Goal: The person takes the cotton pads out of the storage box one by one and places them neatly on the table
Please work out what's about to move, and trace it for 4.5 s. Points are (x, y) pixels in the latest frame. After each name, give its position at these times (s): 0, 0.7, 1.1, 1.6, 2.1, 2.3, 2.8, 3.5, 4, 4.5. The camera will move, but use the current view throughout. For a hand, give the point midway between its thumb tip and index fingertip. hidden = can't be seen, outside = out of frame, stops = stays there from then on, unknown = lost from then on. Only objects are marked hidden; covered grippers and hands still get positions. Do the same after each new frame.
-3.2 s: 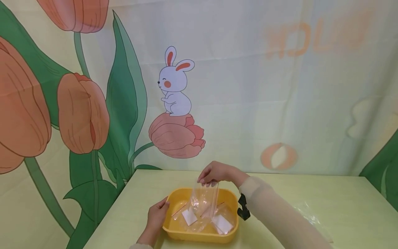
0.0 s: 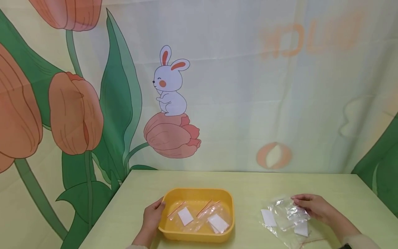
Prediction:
right hand: (277, 192) (281, 202) (281, 202) (282, 201) (282, 194) (279, 188) (261, 177) (234, 174) (220, 175) (208, 181)

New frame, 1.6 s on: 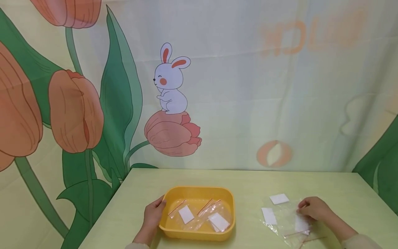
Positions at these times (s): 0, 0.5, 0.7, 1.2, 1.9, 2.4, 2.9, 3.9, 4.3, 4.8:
right hand: (283, 200) (283, 193) (279, 187) (262, 176) (235, 173) (221, 174) (208, 179) (205, 192) (206, 196) (206, 198)

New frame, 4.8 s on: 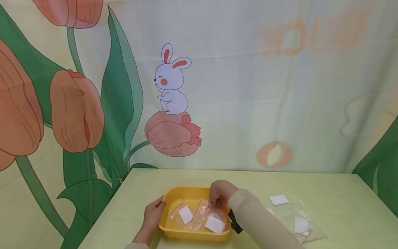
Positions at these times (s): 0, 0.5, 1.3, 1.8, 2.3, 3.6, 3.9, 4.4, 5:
clear zip bag with white cotton pad: (211, 219) (209, 214) (207, 203) (214, 194) (236, 191) (286, 215) (290, 221) stops
right hand: (206, 198) (205, 193) (203, 184) (212, 177) (232, 175) (277, 198) (280, 203) (283, 205) (286, 206)

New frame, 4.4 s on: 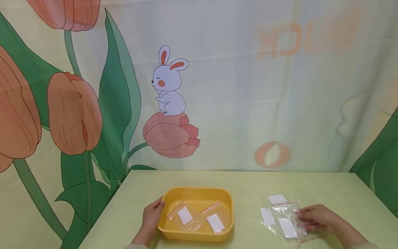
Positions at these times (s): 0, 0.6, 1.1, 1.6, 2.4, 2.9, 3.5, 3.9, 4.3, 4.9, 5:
right hand: (282, 205) (285, 206) (285, 191) (272, 174) (231, 161) (210, 169) (195, 173) (190, 180) (188, 186) (188, 193) (188, 193)

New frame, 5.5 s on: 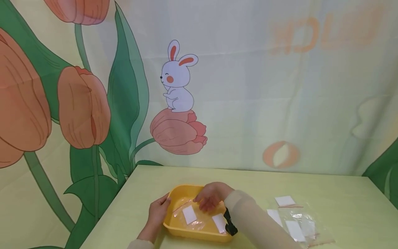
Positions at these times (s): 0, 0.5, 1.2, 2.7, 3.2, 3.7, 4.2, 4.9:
clear zip bag with white cotton pad: (190, 214) (188, 216) (188, 217) (199, 188) (227, 183) (247, 188) (264, 199) (275, 223)
right hand: (192, 195) (192, 201) (193, 203) (203, 176) (228, 173) (245, 177) (261, 188) (273, 211)

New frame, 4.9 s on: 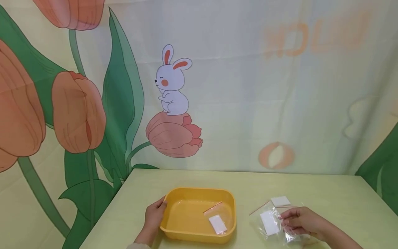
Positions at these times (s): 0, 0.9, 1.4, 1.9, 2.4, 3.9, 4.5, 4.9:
clear zip bag with white cotton pad: (270, 223) (274, 236) stops
clear zip bag with white cotton pad: (218, 221) (218, 221) (218, 221) (218, 221) (218, 221) (218, 221) (213, 221) (206, 223)
right hand: (269, 211) (274, 221) (277, 218) (272, 194) (254, 179) (207, 187) (208, 195) (204, 200)

